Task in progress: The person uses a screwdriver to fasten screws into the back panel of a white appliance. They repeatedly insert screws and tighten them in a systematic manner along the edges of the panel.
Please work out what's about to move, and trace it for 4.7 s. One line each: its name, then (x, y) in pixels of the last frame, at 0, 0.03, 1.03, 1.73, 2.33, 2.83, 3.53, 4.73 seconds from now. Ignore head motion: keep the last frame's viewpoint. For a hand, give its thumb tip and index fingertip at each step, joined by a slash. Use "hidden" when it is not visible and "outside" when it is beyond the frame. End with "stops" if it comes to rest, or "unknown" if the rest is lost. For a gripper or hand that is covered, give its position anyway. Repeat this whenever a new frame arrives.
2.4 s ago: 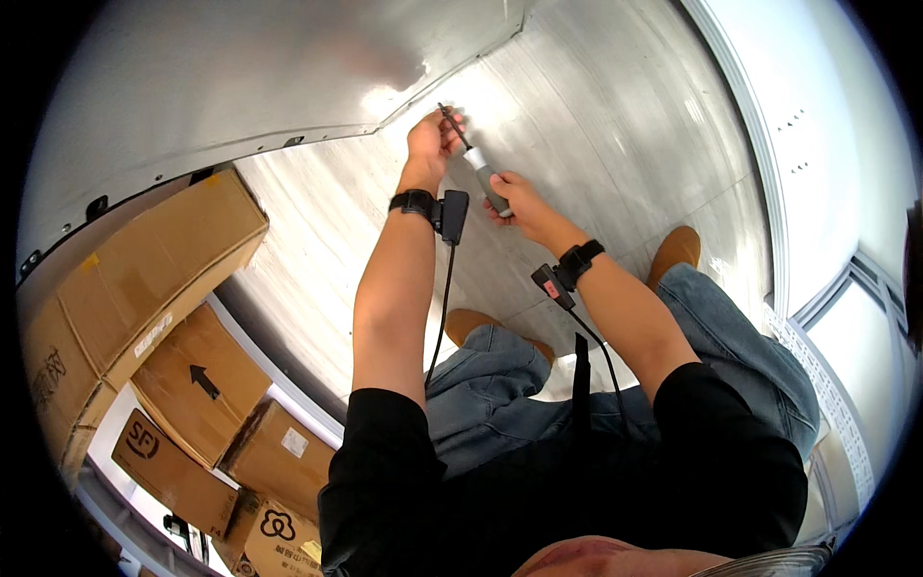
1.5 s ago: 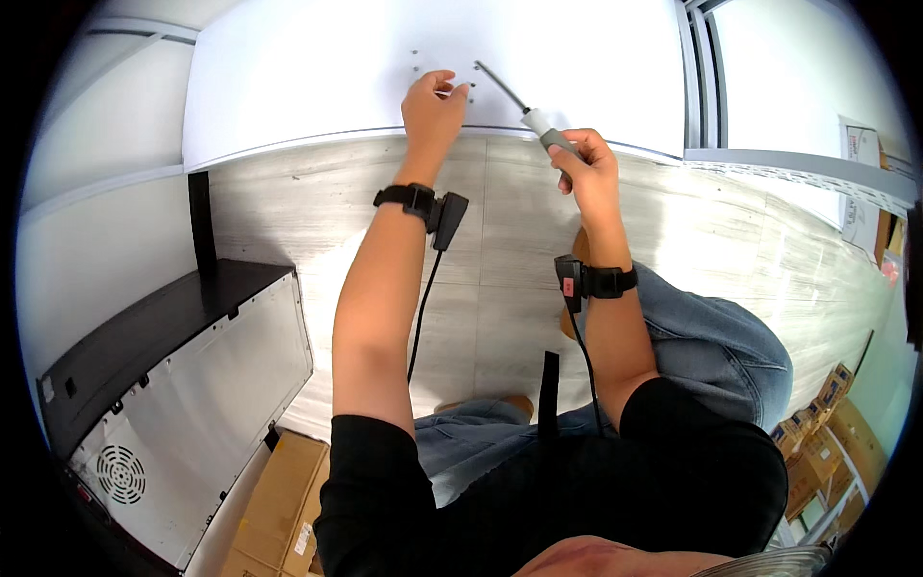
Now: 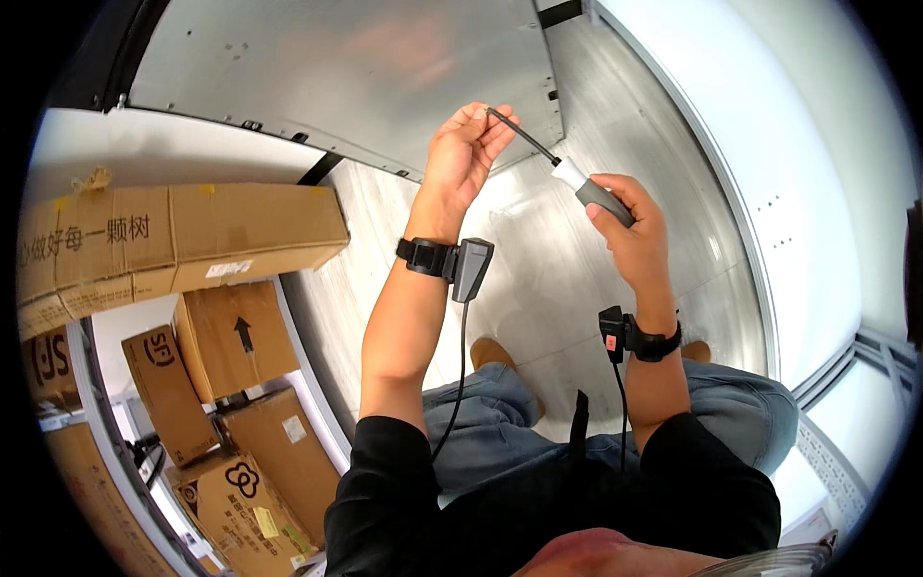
grey and white screwdriver: (570, 175) (559, 178) (409, 234) (379, 228) stops
small metal screw: (487, 110) (477, 116) (377, 162) (358, 152) stops
left hand: (476, 113)/(490, 111) (468, 116)/(481, 114) (367, 164)/(384, 157) (355, 156)/(371, 153) (353, 159)/(370, 152) (359, 163)/(373, 154) stops
right hand: (590, 208)/(593, 186) (581, 210)/(584, 187) (427, 280)/(436, 244) (390, 271)/(404, 241) (383, 267)/(399, 240) (385, 266)/(402, 246) (381, 259)/(401, 252) (398, 252)/(385, 263)

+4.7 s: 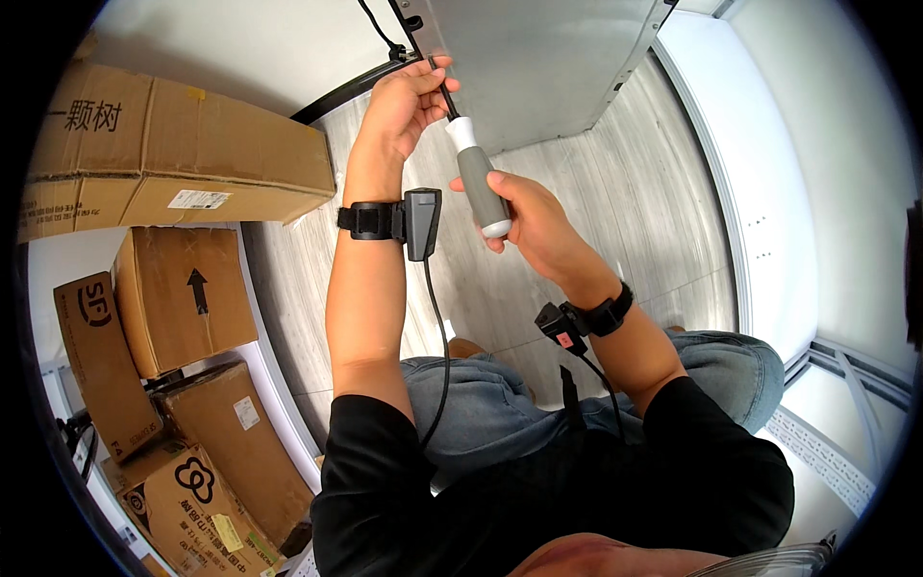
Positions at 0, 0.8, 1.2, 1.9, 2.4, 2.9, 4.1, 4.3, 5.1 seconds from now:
grey and white screwdriver: (464, 137) (477, 141) (591, 116) (786, 199) (779, 235) (784, 232) (693, 254) (700, 251) (696, 258)
small metal screw: hidden hidden hidden hidden hidden (763, 136) (642, 172) (649, 163) (661, 157)
left hand: (438, 70)/(451, 63) (439, 73)/(453, 61) (556, 64)/(563, 65) (754, 176)/(749, 157) (728, 146)/(725, 136) (760, 130)/(765, 136) (641, 168)/(644, 170) (642, 155)/(648, 158) (657, 151)/(665, 156)
right hand: (495, 172)/(457, 188) (513, 179)/(475, 189) (620, 151)/(601, 145) (787, 229)/(784, 218) (778, 260)/(776, 252) (788, 262)/(789, 250) (705, 281)/(704, 266) (711, 280)/(709, 266) (696, 292)/(699, 273)

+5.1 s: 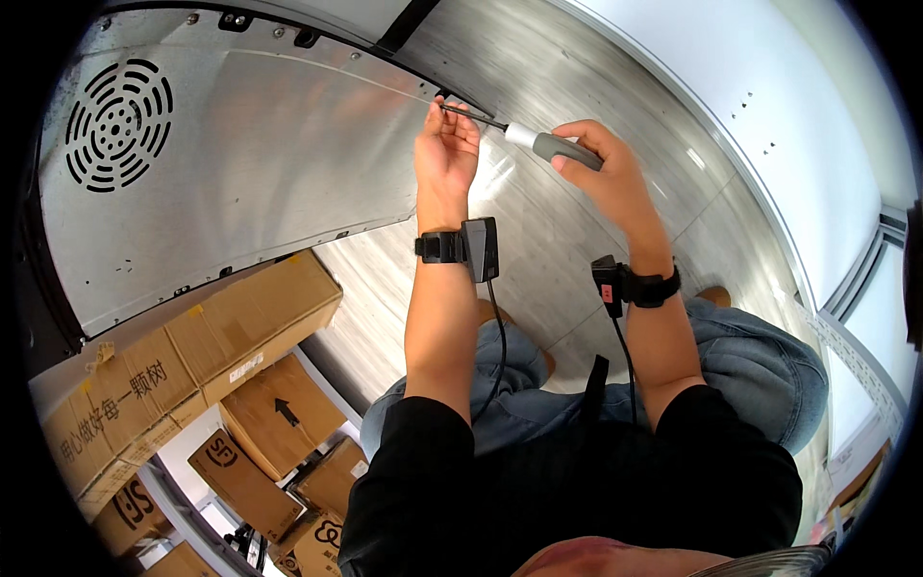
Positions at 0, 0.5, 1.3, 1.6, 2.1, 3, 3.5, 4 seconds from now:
grey and white screwdriver: (521, 136) (494, 135) (481, 130) stops
small metal screw: (440, 105) (424, 87) (417, 80) stops
left hand: (431, 106)/(441, 101) (417, 89)/(428, 87) stops
right hand: (559, 159)/(559, 138) (526, 165)/(528, 148) (505, 164)/(513, 145) (501, 166)/(510, 146) (493, 172)/(507, 149) (499, 151)/(509, 146) (508, 146)/(509, 150) (507, 147)/(503, 162)

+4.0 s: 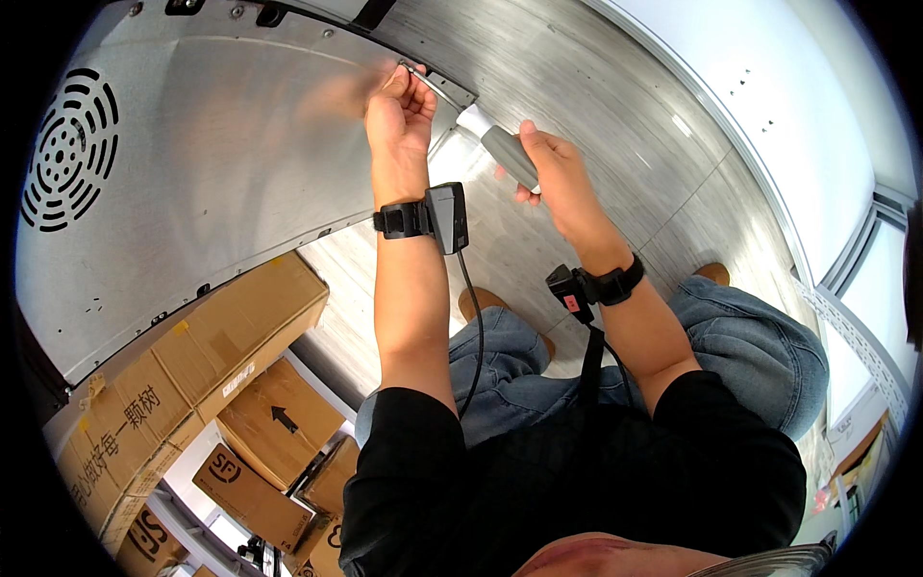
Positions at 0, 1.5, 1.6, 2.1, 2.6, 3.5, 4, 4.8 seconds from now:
grey and white screwdriver: (476, 123) (487, 118) (502, 119) (562, 88) (591, 155) (604, 131) (641, 144) (612, 218)
left hand: (398, 71)/(408, 68) (400, 68)/(412, 64) (402, 70)/(412, 65) (474, 57)/(477, 52) (494, 78)/(482, 63) (524, 14)/(514, 1) (537, 11)/(527, 4) (508, 143)/(505, 130)
right hand: (514, 135)/(507, 152) (513, 154)/(521, 139) (530, 150)/(537, 138) (585, 123)/(588, 111) (604, 202)/(612, 171) (611, 181)/(623, 151) (641, 190)/(654, 166) (632, 249)/(635, 224)

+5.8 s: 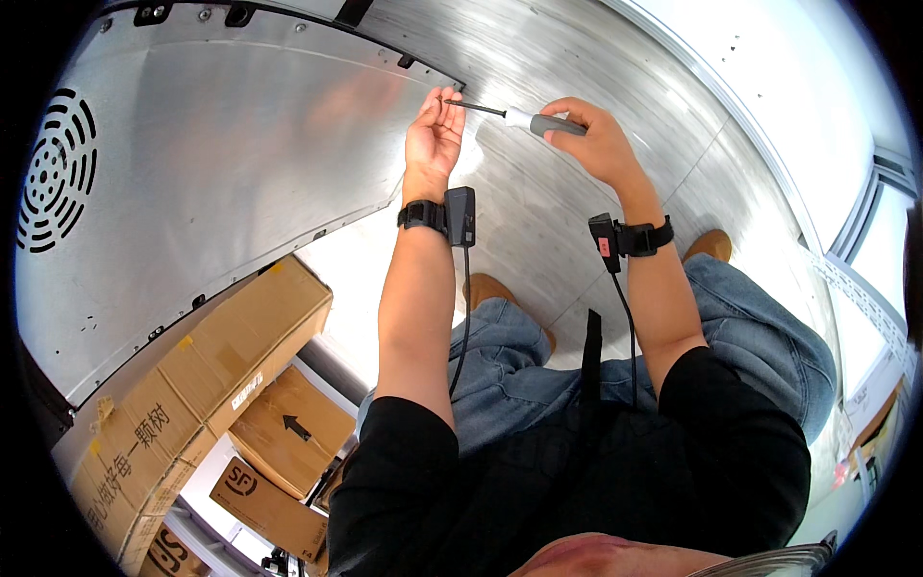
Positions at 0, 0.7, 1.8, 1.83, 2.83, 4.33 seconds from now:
grey and white screwdriver: (518, 118) (517, 119) (497, 119) (497, 119) (493, 116) (485, 105)
small metal screw: (444, 101) (443, 100) (439, 74) (439, 74) (436, 70) (424, 68)
left hand: (432, 100)/(438, 89) (436, 101)/(440, 89) (433, 75)/(440, 69) (433, 75)/(441, 69) (429, 71)/(442, 69) (419, 73)/(437, 66)
right hand: (549, 135)/(547, 120) (548, 138)/(546, 124) (514, 148)/(522, 133) (514, 148)/(522, 133) (508, 146)/(517, 130) (519, 118)/(525, 117)

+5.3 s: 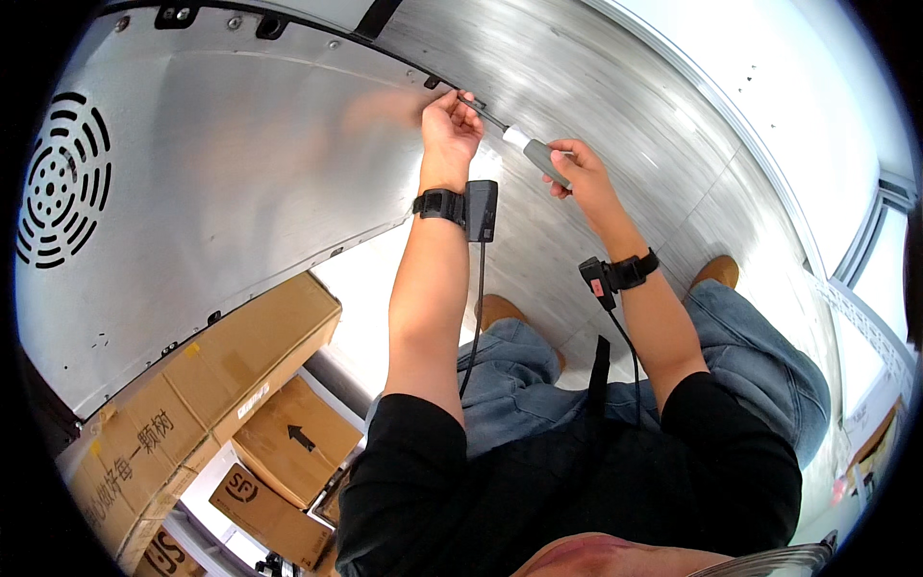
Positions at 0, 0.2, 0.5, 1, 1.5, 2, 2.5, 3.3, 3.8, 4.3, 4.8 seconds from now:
grey and white screwdriver: (516, 138) (519, 139) (533, 136) (542, 112) (575, 57) (692, 66) (620, 63) (610, 99) (573, 115) (540, 99) (534, 91)
small metal screw: (457, 95) hidden hidden hidden hidden hidden hidden (446, 52) stops
small metal screw: hidden hidden hidden hidden hidden hidden (566, 3) (542, 49) (510, 88) (492, 69) (490, 56)
left hand: (450, 93)/(462, 92) (448, 93)/(460, 93) (456, 92)/(468, 93) (463, 72)/(477, 68) (538, 27)/(543, 27) outside outside/(563, 1) (534, 40)/(546, 48) (508, 76)/(512, 82) (488, 63)/(495, 66) (484, 54)/(494, 53)
right hand: (555, 150)/(549, 152) (557, 149)/(550, 149) (574, 143)/(566, 144) (581, 133)/(578, 125) (599, 74)/(593, 71) (698, 84)/(697, 82) (635, 83)/(634, 74) (629, 116)/(624, 110) (596, 130)/(599, 117) (553, 115)/(560, 112) (548, 110)/(554, 103)

